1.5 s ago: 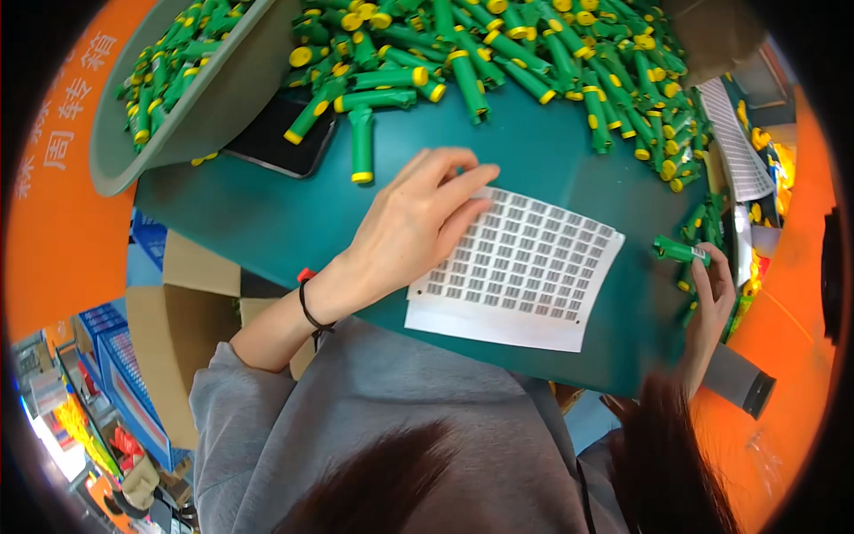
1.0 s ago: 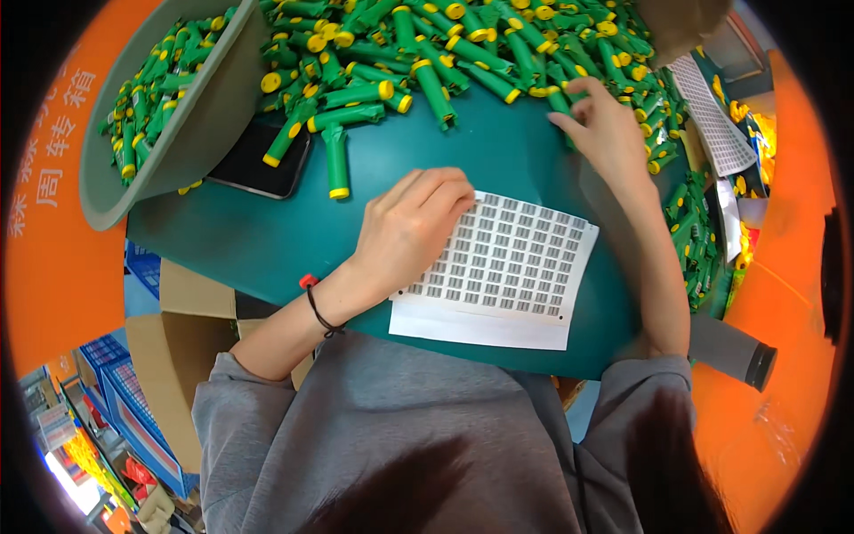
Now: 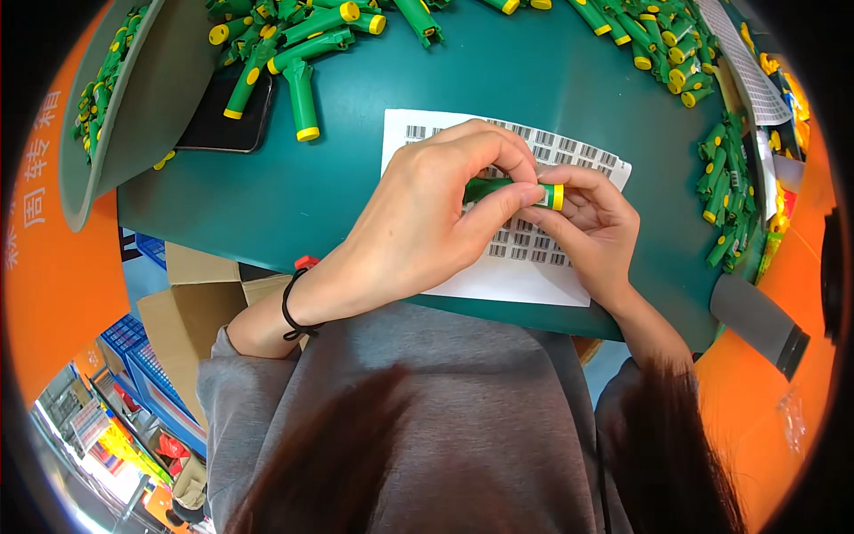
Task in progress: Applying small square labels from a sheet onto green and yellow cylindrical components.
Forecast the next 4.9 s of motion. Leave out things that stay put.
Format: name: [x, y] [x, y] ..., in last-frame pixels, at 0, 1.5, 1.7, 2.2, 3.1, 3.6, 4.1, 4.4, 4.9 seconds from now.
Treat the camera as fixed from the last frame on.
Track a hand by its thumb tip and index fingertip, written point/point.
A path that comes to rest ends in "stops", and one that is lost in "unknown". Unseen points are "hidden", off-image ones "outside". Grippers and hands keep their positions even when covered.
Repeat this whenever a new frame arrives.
green tube with yellow cap: hidden outside [576, 28] [523, 181] [517, 191] [533, 191] [111, 60] hidden hidden
green tube with yellow cap: hidden hidden hidden hidden hidden hidden outside [549, 14] [554, 183]
small barcode label: hidden hidden [496, 125] [536, 186] [545, 194] hidden hidden hidden hidden
left hand: [526, 194]/[521, 183] [357, 64]/[356, 35] [484, 138]/[484, 122] [517, 181]/[512, 171] [525, 193]/[521, 177] [547, 198]/[536, 190] unknown
right hand: [531, 216]/[537, 169] [512, 17]/outside [601, 74]/[602, 43] [552, 210]/[557, 165] [545, 218]/[547, 175] [553, 223]/[555, 177] outside [552, 29]/outside [568, 211]/[578, 170]

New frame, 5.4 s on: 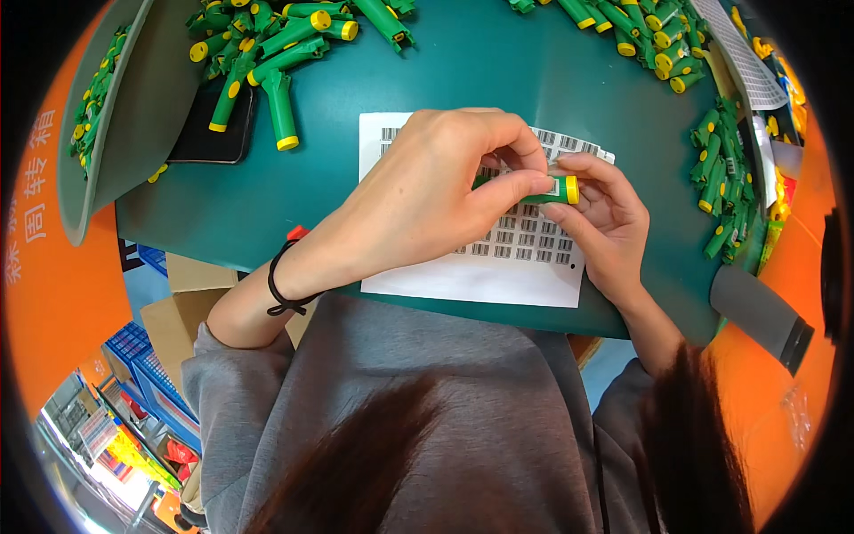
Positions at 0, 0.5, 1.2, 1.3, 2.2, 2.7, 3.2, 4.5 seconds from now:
green tube with yellow cap: [528, 187] [532, 190] [555, 239] [552, 242] hidden hidden hidden hidden
green tube with yellow cap: hidden hidden hidden hidden outside [576, 191] [529, 196] [524, 203]
small barcode label: hidden hidden hidden hidden hidden [520, 131] [524, 126] [553, 207]
left hand: [532, 183]/[525, 174] [534, 189]/[525, 181] [570, 250]/[567, 248] [565, 258]/[567, 251] [489, 141]/[497, 115] [510, 139]/[513, 117] [509, 138]/[505, 127] [529, 203]/[521, 192]
right hand: [548, 214]/[556, 164] [551, 216]/[557, 167] [740, 228]/[553, 51] [753, 227]/[510, 51] outside [585, 211]/[588, 172] [552, 213]/[552, 174] [544, 231]/[550, 183]

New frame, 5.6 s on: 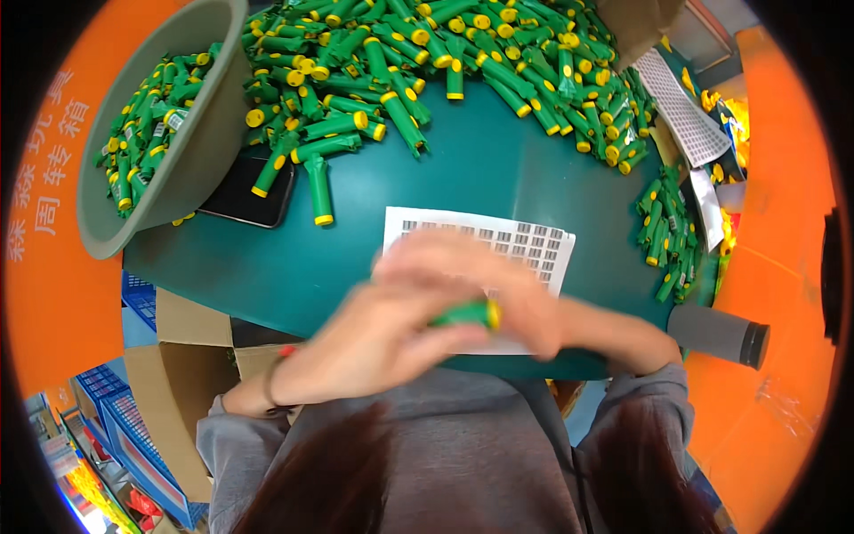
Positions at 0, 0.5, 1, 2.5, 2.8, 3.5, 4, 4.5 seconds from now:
green tube with yellow cap: [507, 93] [516, 85] [516, 292] [516, 298] [210, 41] hidden hidden hidden
green tube with yellow cap: hidden hidden hidden hidden hidden [577, 185] [524, 269] [525, 277]
small barcode label: hidden hidden [524, 222] [544, 294] hidden hidden hidden hidden
small barcode label: hidden hidden hidden hidden [543, 231] [534, 223] [542, 266] [545, 280]
left hand: [451, 314]/[458, 269] [469, 208]/[476, 186] [511, 227]/[514, 212] [534, 296]/[520, 289] [200, 84]/[218, 74] [527, 228]/[527, 216] [527, 259]/[526, 249] [531, 279]/[527, 270]
right hand: [480, 264]/[421, 230] [514, 84]/[515, 57] [539, 301]/[537, 278] [530, 321]/[538, 275] [551, 144]/[557, 125] [570, 223]/[569, 187] [536, 292]/[541, 258] [537, 296]/[543, 262]

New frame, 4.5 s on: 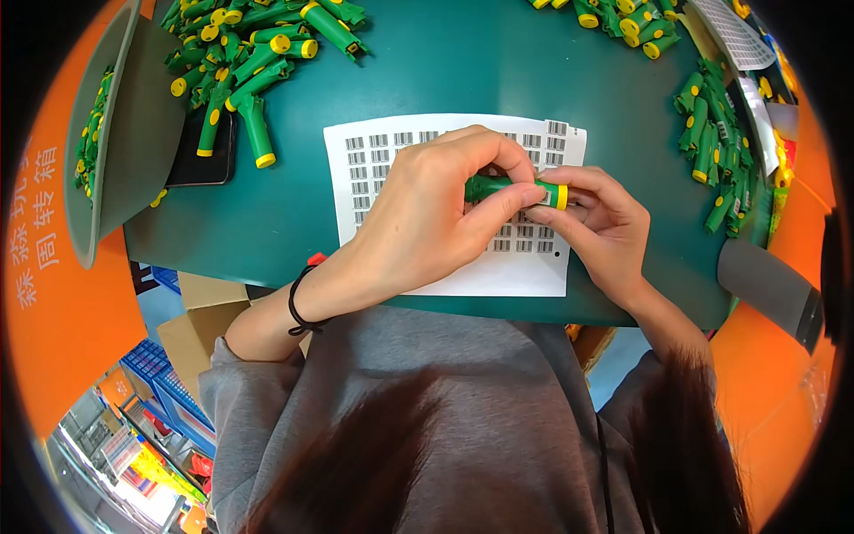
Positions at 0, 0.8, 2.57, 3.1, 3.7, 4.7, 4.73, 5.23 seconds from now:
barcode label sheet: [454, 191] [454, 191] [454, 191] [454, 191] [467, 186] [462, 195] [475, 193] [453, 194]
green tube with yellow cap: [518, 192] [103, 78] hidden hidden hidden hidden hidden hidden
green tube with yellow cap: hidden hidden [523, 205] [524, 207] [53, 150] hidden hidden hidden
small barcode label: [546, 195] [99, 97] hidden hidden hidden hidden hidden hidden
small barcode label: [556, 128] [556, 128] [552, 211] [242, 128] [48, 146] hidden hidden hidden
left hand: [522, 195]/[517, 182] [94, 105]/[128, 76] [536, 211]/[527, 202] [539, 204]/[533, 190] [72, 127]/[67, 119] [364, 177]/[345, 125] [375, 182]/[361, 127] [350, 170]/[349, 149]
right hand: [540, 217]/[543, 170] [543, 18]/outside [550, 234]/[558, 191] [551, 236]/[560, 194] [569, 170]/[597, 114] [584, 172]/[584, 141] [588, 174]/[588, 144] [579, 157]/[583, 141]

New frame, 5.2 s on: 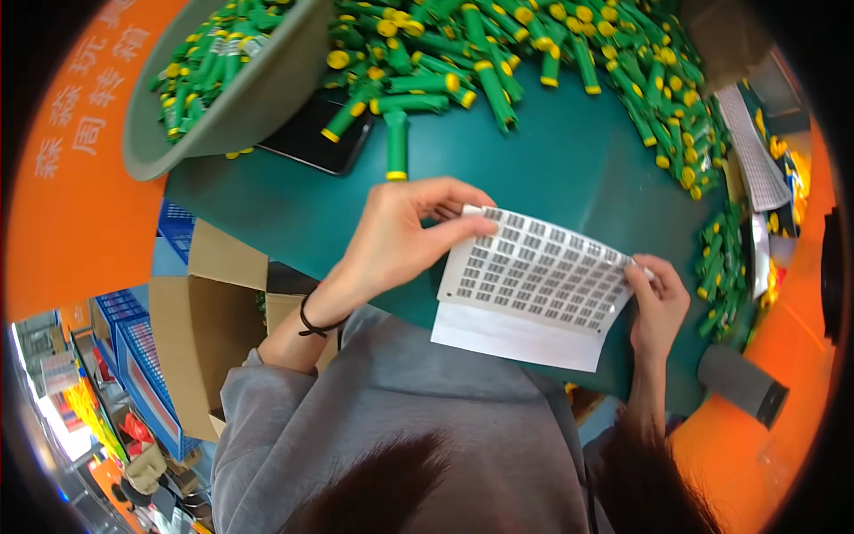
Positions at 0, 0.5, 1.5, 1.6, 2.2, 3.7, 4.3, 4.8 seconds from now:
barcode label sheet: [539, 270] [549, 264] [551, 243] [551, 243] [547, 249] [560, 253] [559, 254] [558, 262]
left hand: [485, 223]/[484, 204] [500, 224]/[495, 202] [520, 206]/[537, 185] [521, 203]/[540, 182] [524, 220]/[552, 197] [523, 221]/[551, 201] [522, 225]/[551, 204] [510, 223]/[519, 183]
right hand: [627, 269]/[632, 258] [557, 236]/[561, 210] [579, 223]/[579, 197] [579, 217]/[578, 192] [582, 221]/[586, 200] [637, 248]/[643, 233] [628, 251]/[631, 237] [663, 160]/[678, 147]

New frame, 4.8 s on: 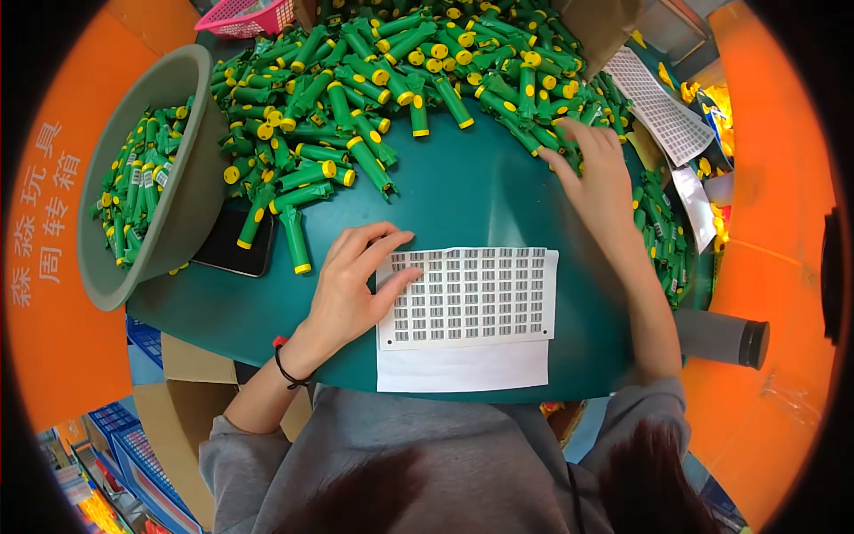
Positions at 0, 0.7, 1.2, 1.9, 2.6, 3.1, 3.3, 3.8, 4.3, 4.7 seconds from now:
green tube with yellow cap: hidden [486, 303] [467, 290] [448, 298] [457, 296] [92, 177] hidden hidden hidden hidden
green tube with yellow cap: [372, 167] [372, 167] [372, 167] [372, 167] [372, 167] [372, 167] [389, 165] [473, 303] [472, 286] [459, 298]
small barcode label: hidden [405, 250] [402, 246] [468, 296] hidden hidden hidden hidden hidden hidden
small barcode label: hidden hidden hidden hidden [404, 261] [404, 261] [404, 261] [419, 257] [416, 258] [473, 299]
left hand: [412, 275]/[408, 238] [399, 257]/[397, 245] [391, 248]/[386, 240] [451, 297]/[447, 291] [467, 301]/[453, 302] [85, 183]/[78, 174] [276, 211]/[278, 189] [410, 261]/[415, 250] [407, 264]/[412, 255] [462, 298]/[461, 291]
right hand: [549, 158]/[561, 139] [477, 320]/[479, 304] [479, 304]/[471, 273] [468, 315]/[461, 277] [474, 318]/[466, 279] [401, 159]/[362, 151] [412, 154]/[384, 141] [483, 317]/[478, 287] [488, 304]/[489, 274] [482, 315]/[480, 275]

